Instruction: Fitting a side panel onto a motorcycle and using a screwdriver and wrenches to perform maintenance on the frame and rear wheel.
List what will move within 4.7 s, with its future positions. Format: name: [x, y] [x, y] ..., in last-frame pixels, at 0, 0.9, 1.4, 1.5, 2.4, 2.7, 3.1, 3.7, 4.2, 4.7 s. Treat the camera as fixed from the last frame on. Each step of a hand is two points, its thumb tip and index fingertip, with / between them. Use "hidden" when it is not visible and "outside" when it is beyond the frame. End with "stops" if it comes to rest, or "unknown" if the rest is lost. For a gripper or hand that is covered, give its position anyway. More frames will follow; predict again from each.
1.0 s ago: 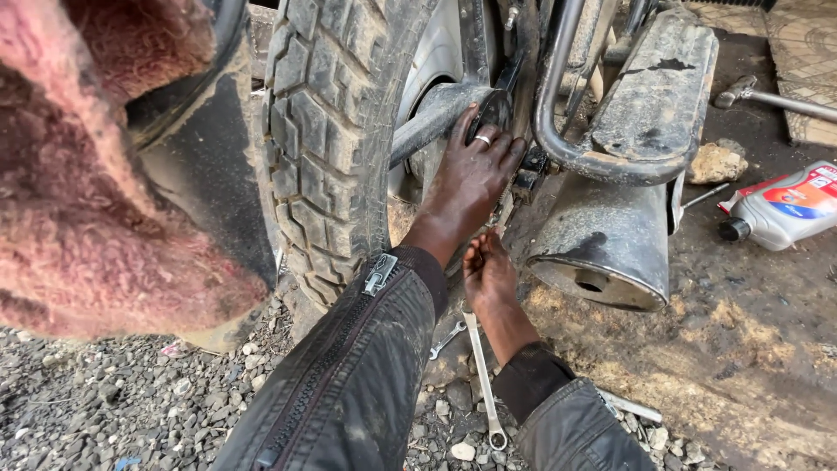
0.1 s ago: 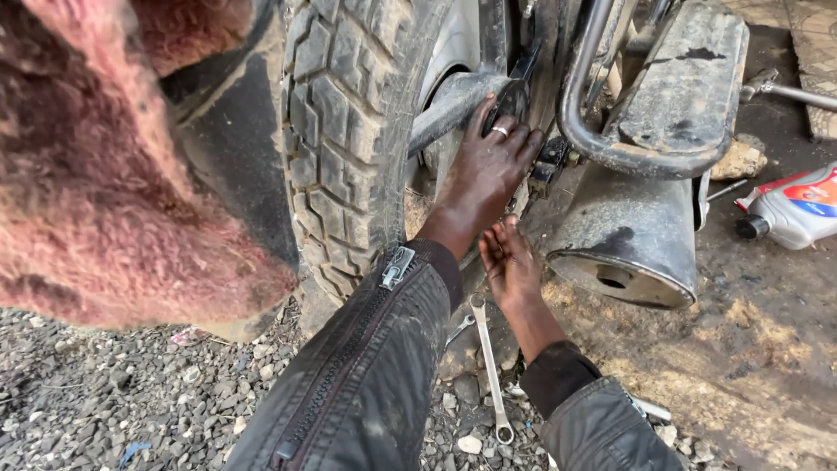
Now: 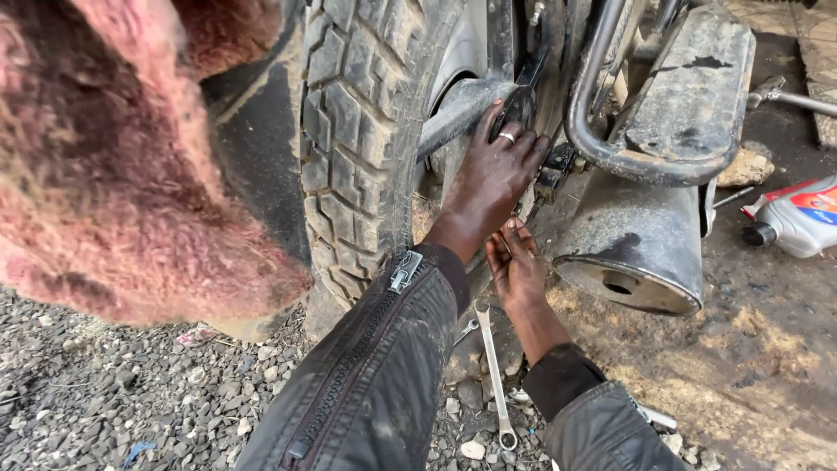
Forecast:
left hand: [498, 188]/[540, 145] [498, 180]/[543, 138] [512, 206]/[549, 136] [506, 194]/[546, 137] [496, 167]/[528, 134] [506, 186]/[544, 139] [518, 196]/[549, 135] [515, 188]/[549, 135] [510, 181]/[549, 132] [516, 186]/[550, 132]
right hand: [512, 227]/[508, 227] [522, 231]/[504, 239] [511, 229]/[501, 239] [513, 242]/[506, 247] [522, 222]/[511, 233] stops

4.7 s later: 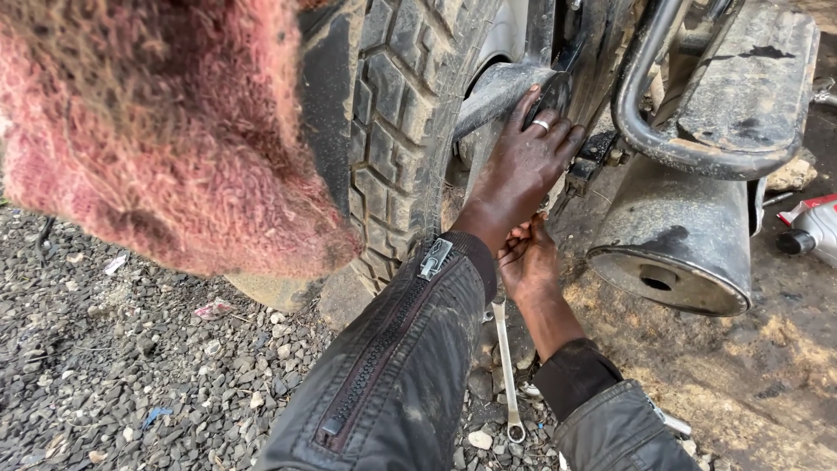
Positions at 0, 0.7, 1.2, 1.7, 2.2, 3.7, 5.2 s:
black rag: hidden hidden hidden hidden [697, 169] [477, 353] [415, 351]
left hand: [543, 179]/[583, 124] [545, 205]/[583, 124] [548, 179]/[582, 131] [564, 204]/[587, 134] [549, 200]/[552, 172] [476, 362]/[482, 342] [426, 347]/[440, 349]
right hand: [534, 216]/[530, 221] [532, 216]/[531, 217] [536, 213]/[528, 216] [610, 267]/[604, 265] [692, 210]/[695, 200] [488, 341]/[472, 334] outside/[381, 464]

